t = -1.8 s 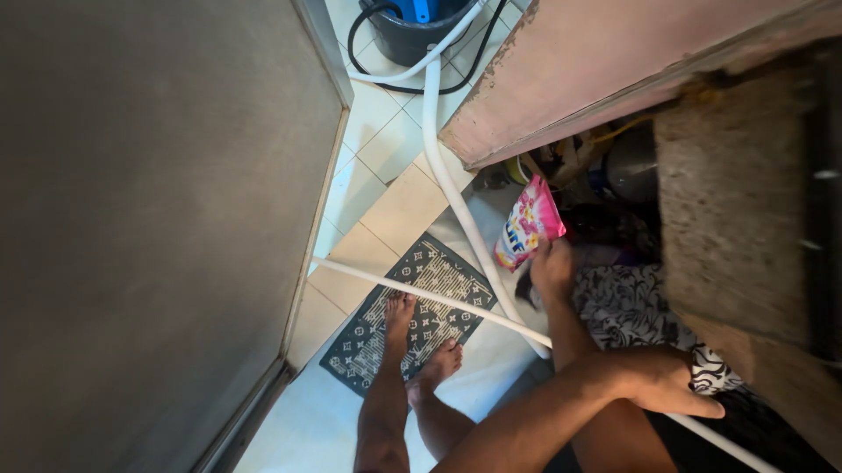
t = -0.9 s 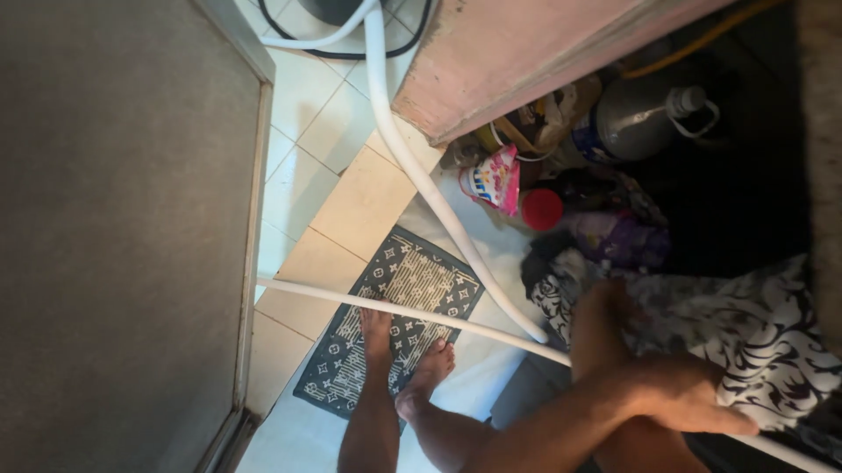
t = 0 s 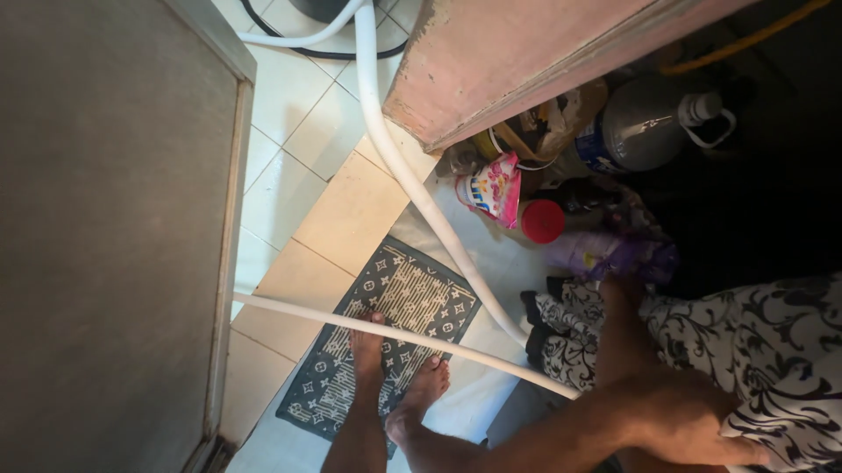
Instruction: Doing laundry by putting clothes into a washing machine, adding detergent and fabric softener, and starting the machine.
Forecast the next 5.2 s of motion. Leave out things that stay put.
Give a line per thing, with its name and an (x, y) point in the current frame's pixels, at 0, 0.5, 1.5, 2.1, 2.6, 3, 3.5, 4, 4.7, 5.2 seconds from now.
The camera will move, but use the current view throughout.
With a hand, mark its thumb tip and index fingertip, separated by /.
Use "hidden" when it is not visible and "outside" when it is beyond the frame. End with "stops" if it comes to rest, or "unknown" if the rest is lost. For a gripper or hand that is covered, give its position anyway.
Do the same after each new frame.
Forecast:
purple Del fabric softener pouch: (609, 258) (580, 288) hidden hidden hidden hidden hidden hidden hidden hidden
black and white patterned curtain: (724, 355) (728, 369) (686, 395) stops
left hand: (759, 453)/(712, 440) outside/(710, 463) outside/(698, 383) unknown
right hand: (601, 263)/(624, 264) (605, 298)/(615, 303) (673, 425)/(662, 414) unknown

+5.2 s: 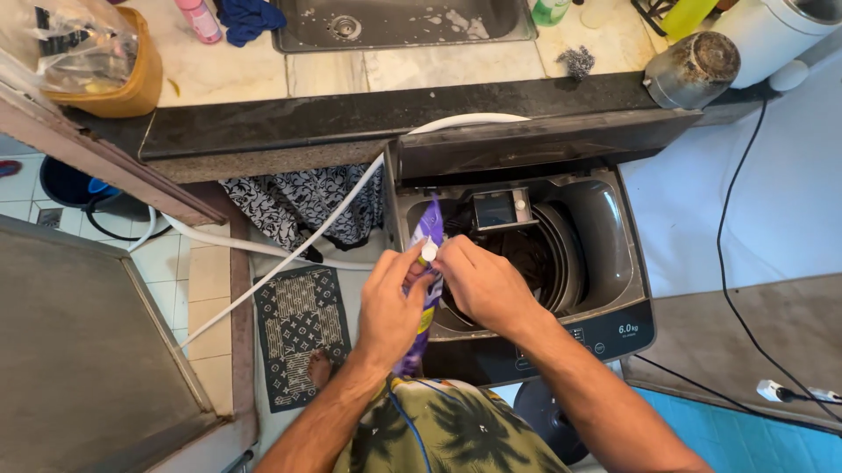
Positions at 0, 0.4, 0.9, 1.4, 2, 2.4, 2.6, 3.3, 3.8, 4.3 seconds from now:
purple Del fabric softener pouch: (422, 286) (423, 257) (430, 253) (413, 312) (397, 336) (366, 335) (295, 298) (253, 58) (214, 68) (237, 94)
small white spout cap: (429, 251) (427, 250) (420, 261) (419, 307) (392, 308) (360, 293) (304, 248) (208, 25) (189, 35) (219, 71)
clear plastic seal wrapper: hidden hidden hidden hidden hidden (357, 287) (290, 230) (199, 2) hidden hidden
left hand: (433, 282)/(424, 245) (411, 272)/(414, 259) (410, 283)/(412, 277) (395, 312)/(405, 306) (405, 310)/(397, 287) (364, 312)/(368, 302) (302, 269)/(313, 262) (214, 25)/(237, 30) (184, 21)/(206, 24) (250, 63)/(257, 69)
right hand: (439, 268)/(445, 261) (432, 260)/(448, 257) (421, 277)/(432, 272) (447, 323)/(456, 313) (412, 308)/(394, 299) (381, 286)/(350, 276) (303, 217)/(292, 211) (211, 36)/outside (196, 42)/(193, 16) (197, 50)/(184, 36)

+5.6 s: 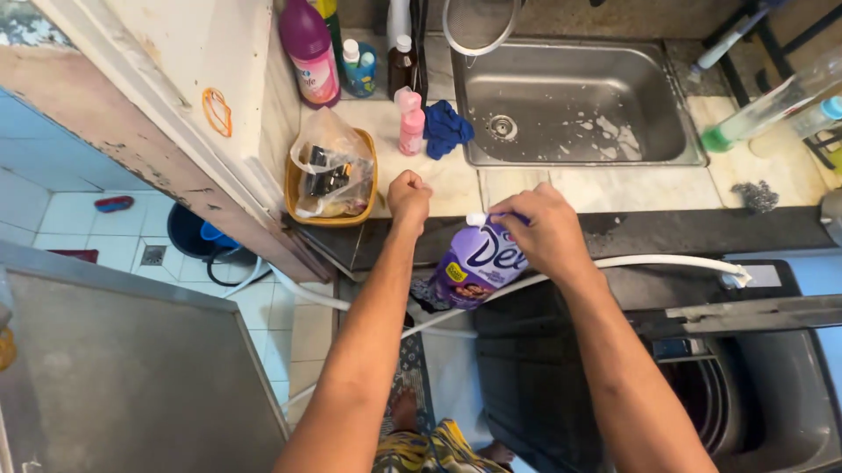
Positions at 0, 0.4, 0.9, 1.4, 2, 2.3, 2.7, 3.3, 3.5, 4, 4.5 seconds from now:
purple Del fabric softener pouch: (479, 263) (502, 269) (540, 288) (647, 393) outside outside (838, 457) (792, 432) (760, 412) (774, 426) (769, 429)
small white spout cap: (475, 219) (501, 237) (532, 257) (651, 348) outside (758, 380) hidden hidden hidden hidden hidden
left hand: (428, 190)/(423, 188) (417, 233)/(417, 213) (531, 271)/(532, 249) (657, 335)/(637, 332) outside (771, 381)/(770, 384) (814, 465)/(782, 418) (774, 410)/(749, 396) (754, 391)/(738, 388) (764, 397)/(747, 398) (759, 398)/(742, 402)
right hand: (501, 218)/(497, 211) (525, 242)/(519, 232) (552, 267)/(553, 255) (676, 366)/(680, 356) outside outside outside outside/(834, 408) (817, 412)/(794, 392) (832, 411)/(805, 394) (831, 414)/(803, 397)

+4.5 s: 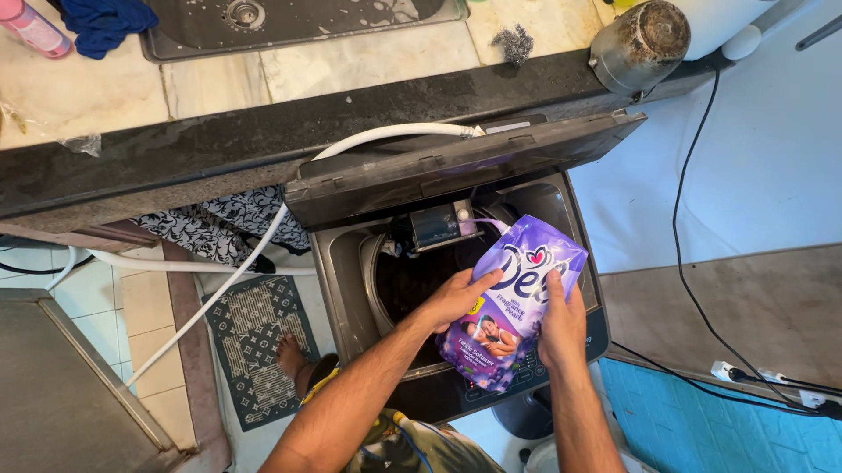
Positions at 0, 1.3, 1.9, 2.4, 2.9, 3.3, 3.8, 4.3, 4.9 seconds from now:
purple Del fabric softener pouch: (512, 302) (514, 302) (513, 301) (520, 269) (473, 253) (187, 209) (47, 121) (74, 107) (10, 104)
left hand: (497, 273)/(500, 282) (499, 273)/(500, 282) (499, 272)/(502, 281) (506, 256)/(503, 244) (423, 257)/(425, 229) (85, 239)/(119, 196) outside outside outside
right hand: (555, 274)/(544, 262) (558, 276)/(547, 264) (557, 274)/(546, 264) (588, 261)/(563, 238) (582, 241)/(530, 202) (209, 157)/(163, 135) outside/(1, 41) (67, 49)/(77, 37) outside/(1, 22)

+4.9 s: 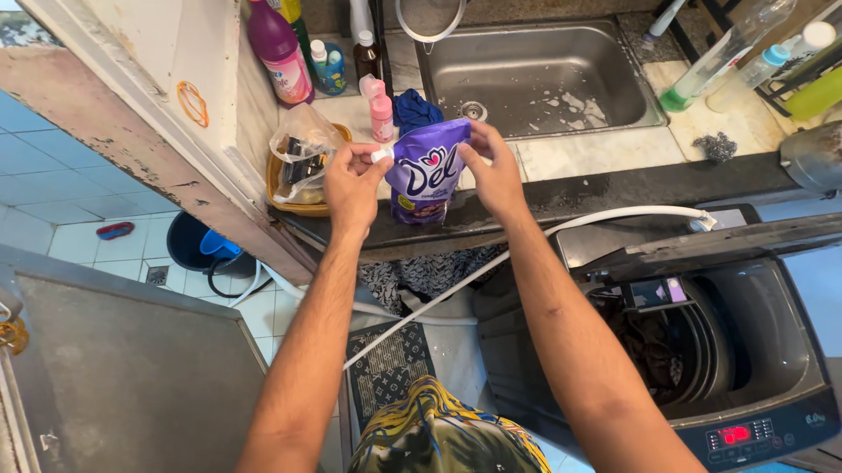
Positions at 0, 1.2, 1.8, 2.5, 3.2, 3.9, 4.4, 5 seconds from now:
washer dispenser drawer: (657, 293) (657, 293) (657, 293) (657, 293) (646, 278) hidden hidden hidden
magenta bleach bottle: (279, 55) (279, 55) (279, 55) (279, 55) (279, 55) (279, 55) (297, 74) (393, 174)
orange bottle cap: hidden hidden outside outside outside outside (265, 6) (389, 29)
left hand: (391, 164)/(378, 151) (392, 160)/(383, 156) (422, 238)/(407, 231) (608, 348)/(597, 340) (600, 344)/(588, 339) (311, 92)/(295, 78) (277, 20)/outside (427, 69)/(411, 28)
right hand: (463, 147)/(466, 124) (409, 148)/(410, 144) (465, 244)/(464, 230) (651, 322)/(654, 308) (646, 301)/(645, 284) (485, 230)/(472, 256) (428, 230)/(421, 249) (435, 268)/(486, 184)

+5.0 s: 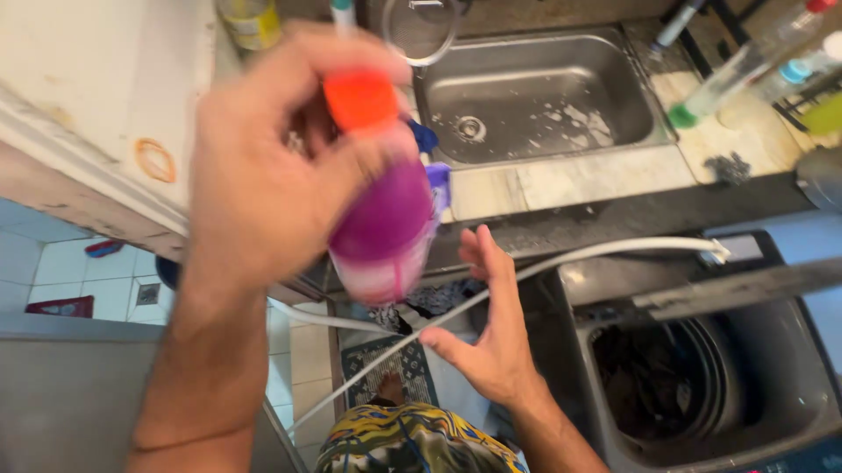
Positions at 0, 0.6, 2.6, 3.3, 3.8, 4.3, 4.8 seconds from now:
magenta bleach bottle: (380, 217) (681, 418) (705, 378) (709, 374) stops
orange bottle cap: (360, 100) (762, 382) (656, 382) stops
left hand: (407, 145)/(386, 98) (783, 403)/(773, 371) (660, 387)/(655, 362) stops
right hand: (426, 330)/(481, 235) outside/(735, 397) (722, 388)/(736, 358) (728, 387)/(743, 354) stops

